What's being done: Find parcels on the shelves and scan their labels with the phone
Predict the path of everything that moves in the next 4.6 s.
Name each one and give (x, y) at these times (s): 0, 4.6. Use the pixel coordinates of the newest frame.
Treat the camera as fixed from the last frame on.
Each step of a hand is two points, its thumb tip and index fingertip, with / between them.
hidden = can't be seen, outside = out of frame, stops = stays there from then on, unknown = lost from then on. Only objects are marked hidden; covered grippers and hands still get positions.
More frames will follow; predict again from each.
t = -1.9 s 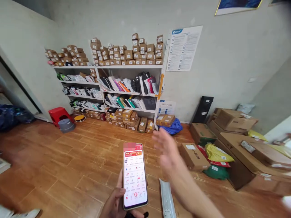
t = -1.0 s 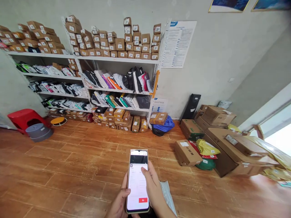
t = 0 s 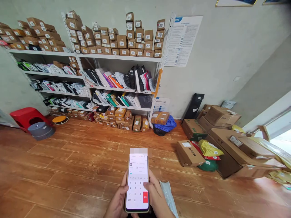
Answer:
smartphone: (138, 181) (143, 113)
left hand: (126, 183)/(128, 165) (135, 101)/(136, 100)
right hand: (142, 182)/(137, 167) (143, 111)/(142, 113)

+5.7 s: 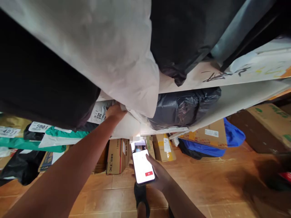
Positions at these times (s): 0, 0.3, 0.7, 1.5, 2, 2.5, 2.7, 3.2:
smartphone: (142, 161) (139, 165) (126, 160) (120, 149) (120, 150) (128, 156) (130, 157) (143, 182)
white plastic parcel: (126, 124) (118, 127) (114, 125) (109, 125) (108, 123) (112, 127) (112, 127) (115, 128)
left hand: (128, 109)/(123, 101) (113, 123)/(106, 115) (107, 130)/(100, 123) stops
right hand: (145, 154)/(138, 154) (139, 158)/(138, 153) (135, 152)/(127, 146) (134, 144)/(123, 134) (133, 145)/(123, 136) (133, 180)/(129, 145) (136, 179)/(132, 144) (147, 208)/(143, 167)

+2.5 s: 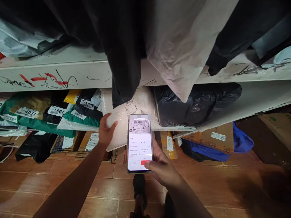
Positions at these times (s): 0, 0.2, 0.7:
smartphone: (140, 145) (141, 146) (150, 171)
right hand: (144, 166)/(141, 135) (146, 166)/(143, 134) (155, 193)/(150, 158)

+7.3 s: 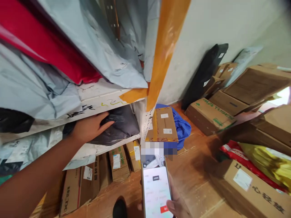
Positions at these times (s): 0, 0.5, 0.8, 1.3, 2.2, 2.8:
smartphone: hidden (150, 171) (151, 180) (136, 146) (134, 141) (134, 145)
black plastic parcel: (111, 127) (100, 127) (97, 128) (87, 131) (91, 135) (92, 135)
left hand: (113, 119)/(110, 113) (91, 130)/(91, 132) (83, 141)/(80, 142) (83, 142)/(79, 142) (88, 143)/(82, 142) (88, 142)/(82, 141)

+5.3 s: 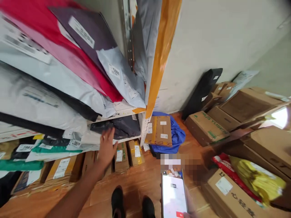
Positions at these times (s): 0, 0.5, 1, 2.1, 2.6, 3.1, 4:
left hand: (118, 142)/(118, 137) outside unknown

